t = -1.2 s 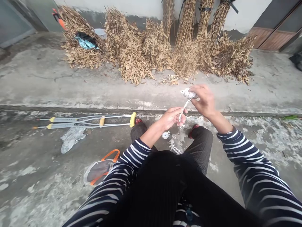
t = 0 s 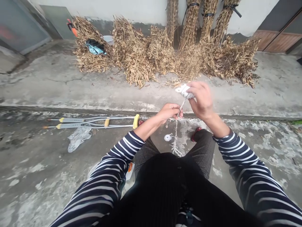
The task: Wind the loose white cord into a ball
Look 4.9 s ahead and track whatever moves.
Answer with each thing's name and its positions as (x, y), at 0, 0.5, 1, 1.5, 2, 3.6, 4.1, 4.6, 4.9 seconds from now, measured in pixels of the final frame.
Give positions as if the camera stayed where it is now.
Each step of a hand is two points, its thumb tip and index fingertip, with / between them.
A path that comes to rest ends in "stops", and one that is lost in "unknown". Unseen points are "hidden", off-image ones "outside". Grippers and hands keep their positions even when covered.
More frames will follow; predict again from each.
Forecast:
ball of white cord: (185, 91) (198, 68) (188, 106) (190, 98) (193, 79) (245, 2) (185, 85) (183, 85) (187, 75)
loose white cord: (177, 120) (179, 116) (176, 114) (170, 117) (180, 109) (167, 118) (172, 115) (172, 116) (173, 119)
left hand: (181, 113)/(182, 112) (182, 114)/(181, 115) (181, 76)/(186, 75) (181, 102)/(178, 103) (194, 91)/(189, 97) (169, 125)/(165, 127) (182, 101)/(183, 93) (178, 105)/(180, 108) (181, 109)/(182, 113)
right hand: (191, 94)/(184, 91) (201, 72)/(195, 66) (187, 113)/(189, 102) (191, 108)/(188, 93) (193, 89)/(192, 72) (225, 28)/outside (182, 94)/(186, 80) (182, 90)/(185, 79) (185, 84)/(190, 70)

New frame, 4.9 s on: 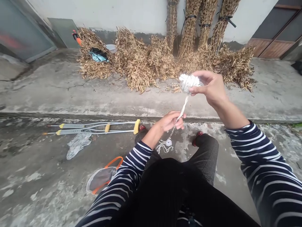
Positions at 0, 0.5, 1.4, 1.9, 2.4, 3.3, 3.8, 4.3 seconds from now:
ball of white cord: (189, 82) (182, 90) (198, 89) (191, 92) (189, 88) (184, 89) (190, 81) (191, 106)
loose white cord: (176, 124) (169, 128) (175, 124) (179, 122) (179, 126) (180, 122) (178, 121) (171, 123)
left hand: (183, 114)/(184, 118) (184, 97)/(182, 97) (178, 114)/(179, 115) (190, 113)/(189, 113) (183, 113)/(187, 110) (188, 104)/(185, 99) (182, 104)/(183, 107) (182, 103)/(178, 106)
right hand: (188, 91)/(192, 77) (180, 97)/(183, 83) (200, 95)/(194, 84) (194, 102)/(191, 86) (186, 96)/(190, 84) (182, 95)/(185, 84) (187, 87)/(192, 76) (186, 108)/(186, 104)

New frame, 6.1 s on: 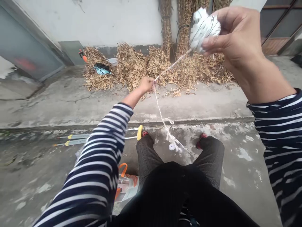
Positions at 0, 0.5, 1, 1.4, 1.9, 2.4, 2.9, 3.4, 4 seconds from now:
ball of white cord: (204, 30) (232, 9) (207, 41) (183, 82) (183, 70) (178, 73) (182, 69) (178, 101) (180, 86)
loose white cord: (158, 105) (173, 109) (185, 112) (182, 119) (174, 117) (160, 124) (175, 121) (162, 123) (173, 123)
left hand: (156, 83)/(158, 85) (174, 110)/(175, 113) (187, 106)/(187, 110) (188, 93)/(186, 87) (180, 94)/(180, 99) (173, 103)/(173, 100) (179, 98)/(179, 101) (171, 96)/(170, 101) (183, 96)/(181, 103)
right hand: (195, 44)/(204, 28) (213, 27)/(226, 13) (204, 54)/(209, 36) (185, 87)/(182, 77) (184, 75)/(181, 69) (177, 80)/(177, 66) (180, 79)/(180, 66) (179, 105)/(174, 99) (181, 93)/(179, 80)

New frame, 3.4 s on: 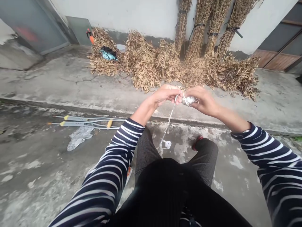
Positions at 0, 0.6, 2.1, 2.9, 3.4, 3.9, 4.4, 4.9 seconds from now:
ball of white cord: (189, 100) (196, 85) (191, 106) (208, 108) (214, 71) (225, 42) hidden hidden
loose white cord: (170, 119) (180, 120) (175, 121) (176, 115) (185, 109) (184, 107) (178, 123) hidden
left hand: (184, 93)/(181, 98) (196, 95)/(191, 102) (189, 100)/(183, 106) (187, 101)/(186, 101) (203, 82)/(199, 89) (190, 107)/(188, 112) (180, 128)/(178, 130) (177, 104)/(177, 97)
right hand: (189, 103)/(185, 97) (196, 92)/(195, 78) (189, 112)/(188, 102) (203, 106)/(206, 100) (212, 76)/(213, 72) (220, 49)/(226, 44) unknown

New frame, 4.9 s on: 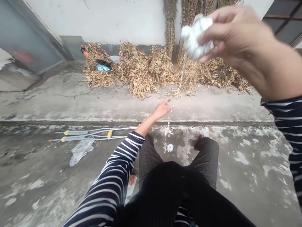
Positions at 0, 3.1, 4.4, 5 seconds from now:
ball of white cord: hidden hidden (191, 70) (206, 45)
loose white cord: hidden (173, 125) (180, 114) (184, 110)
left hand: (173, 108)/(172, 101) (177, 128)/(175, 131) (183, 71)/(185, 75) (193, 95)/(191, 98)

